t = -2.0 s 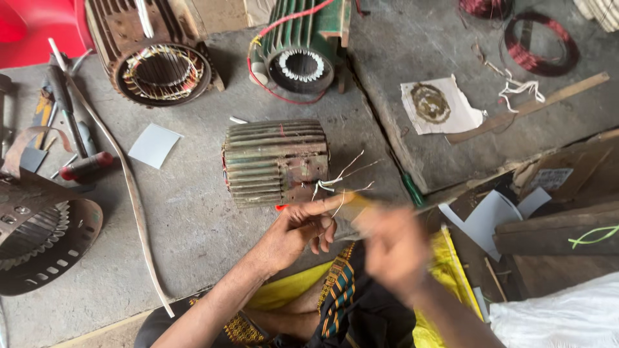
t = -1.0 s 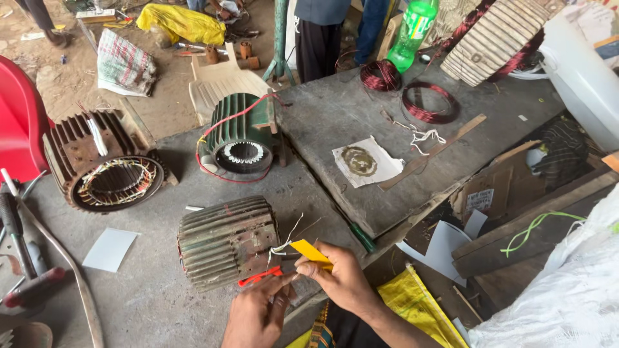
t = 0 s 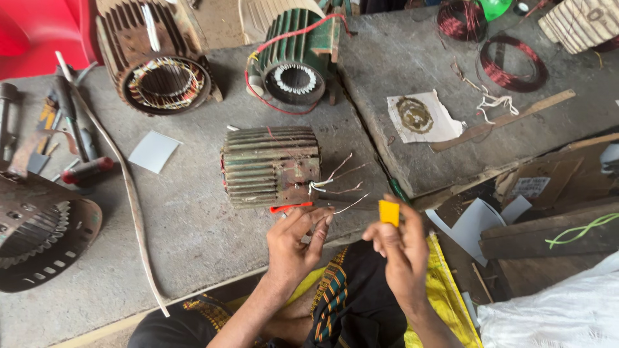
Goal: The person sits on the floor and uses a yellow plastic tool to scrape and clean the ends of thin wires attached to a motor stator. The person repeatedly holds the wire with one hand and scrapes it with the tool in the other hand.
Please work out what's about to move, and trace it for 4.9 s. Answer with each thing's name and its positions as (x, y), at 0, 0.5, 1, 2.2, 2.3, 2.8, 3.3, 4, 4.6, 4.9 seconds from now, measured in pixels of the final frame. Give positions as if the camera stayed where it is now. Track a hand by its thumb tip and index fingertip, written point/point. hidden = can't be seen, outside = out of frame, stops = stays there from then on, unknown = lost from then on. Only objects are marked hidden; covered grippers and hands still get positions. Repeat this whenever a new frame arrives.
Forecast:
yellow plastic scraper tool: (389, 214) (395, 205) hidden (369, 203) hidden hidden hidden hidden (387, 203) (384, 208)
thin stator lead wire: (340, 211) (347, 211) (339, 227) (344, 220) (342, 220) (340, 219) (339, 218) (334, 213) (338, 214) (345, 208)
left hand: (326, 222)/(330, 209) (343, 224)/(357, 206) (333, 231)/(357, 204) (336, 229)/(351, 209) (336, 233)/(352, 210) (334, 229)/(347, 210) (332, 233)/(347, 205) (328, 228)/(343, 205) stops
right hand: (385, 223)/(387, 198) (395, 210)/(382, 199) (356, 231)/(362, 229) (386, 208)/(389, 205) (378, 218)/(380, 218) (378, 214)/(377, 215) (372, 213)/(371, 210) (372, 187)/(378, 192) (358, 202)/(355, 196) (362, 198)/(365, 195)

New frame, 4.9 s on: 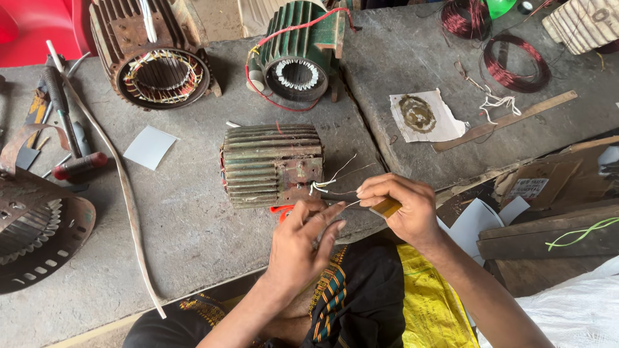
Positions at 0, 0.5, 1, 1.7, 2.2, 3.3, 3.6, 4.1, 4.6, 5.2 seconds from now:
yellow plastic scraper tool: (386, 208) (379, 206) (367, 222) hidden hidden (373, 199) (388, 206) (364, 231) (358, 231) (338, 238)
thin stator lead wire: (346, 207) (343, 215) (335, 215) (331, 211) (331, 213) (336, 213) (322, 210) (340, 220) (346, 236) (331, 238)
left hand: (328, 226)/(341, 205) (331, 226)/(340, 213) (332, 225)/(342, 201) (328, 223)/(337, 202) (327, 222)/(338, 201) (317, 220)/(321, 212) (308, 218)/(309, 209) (329, 229)/(332, 219) (336, 240)/(339, 232) (318, 241)/(327, 234)
right hand: (364, 197)/(367, 195) (361, 201)/(362, 203) (376, 231)/(374, 227) (380, 192)/(379, 198) (372, 193)/(374, 193) (360, 208)/(361, 204) (372, 213)/(378, 196) (377, 213)/(371, 209) (364, 241)/(352, 227) (352, 239)/(339, 221)

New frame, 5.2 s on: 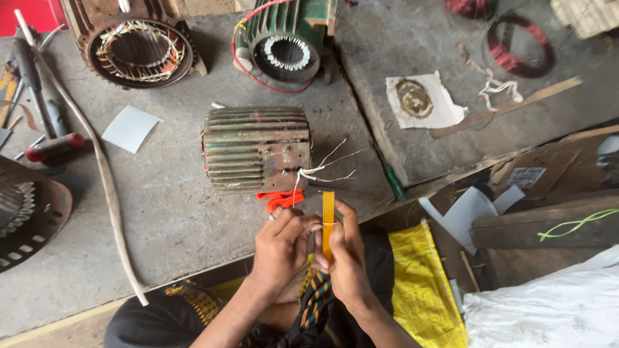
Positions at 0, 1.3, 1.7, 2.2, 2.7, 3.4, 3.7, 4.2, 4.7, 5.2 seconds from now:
yellow plastic scraper tool: (328, 224) (400, 222) (355, 244) (353, 246) (372, 222) (343, 221) (356, 220) (337, 231) (368, 224) (369, 211)
thin stator lead wire: (320, 224) (323, 230) (331, 230) (332, 227) (336, 227) (331, 222) (337, 222) (329, 217) (347, 217) (335, 220)
left hand: (306, 228)/(316, 220) (297, 232)/(312, 220) (312, 229)/(323, 221) (313, 230)/(326, 219) (306, 225)/(322, 215) (324, 224)/(325, 218) (326, 222)/(329, 217) (320, 226)/(322, 217) (319, 222)/(328, 217) (323, 222)/(323, 215)
right hand: (342, 226)/(329, 207) (408, 243)/(403, 207) (345, 234)/(358, 232) (361, 227)/(358, 222) (362, 243)/(369, 242) (354, 240)/(344, 195) (373, 217)/(359, 211) (347, 229)/(334, 202) (387, 218)/(371, 213) (351, 229)/(361, 189)

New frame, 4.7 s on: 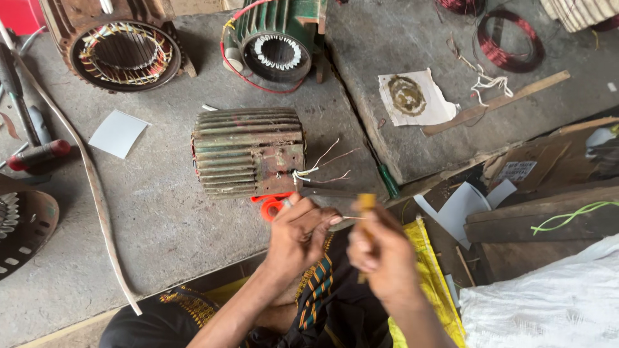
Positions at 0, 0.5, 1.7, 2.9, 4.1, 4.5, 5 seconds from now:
yellow plastic scraper tool: (367, 224) (367, 212) (416, 217) hidden (367, 249) (354, 224) (395, 240)
thin stator lead wire: (345, 217) (334, 221) (336, 215) (332, 223) (336, 222) (338, 227) (320, 218)
left hand: (317, 223)/(326, 218) (322, 224)/(322, 216) (320, 222)/(324, 215) (316, 224)/(320, 214) (320, 228)/(321, 217) (332, 230)/(329, 220) (311, 221)/(313, 213)
right hand: (386, 218)/(370, 214) (350, 229)/(359, 189) (420, 238)/(414, 223) (359, 222)/(363, 217) (368, 244)/(361, 222) (345, 231)/(342, 215) (404, 237)/(393, 225)

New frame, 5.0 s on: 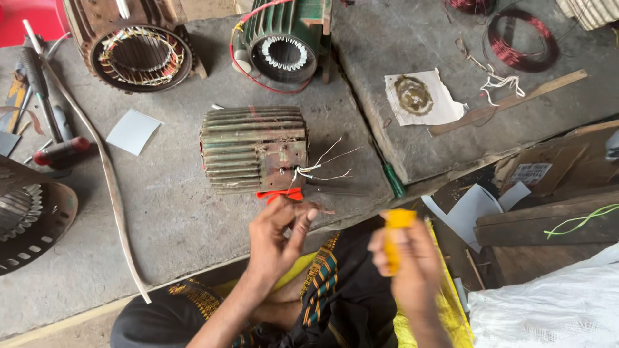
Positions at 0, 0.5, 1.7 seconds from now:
thin stator lead wire: (321, 212) (360, 217) (350, 195)
left hand: (313, 214)/(314, 207) (351, 216)/(354, 208) (339, 207)/(348, 193)
right hand: (406, 232)/(396, 220) (377, 223)/(376, 219) (373, 223)/(373, 214)

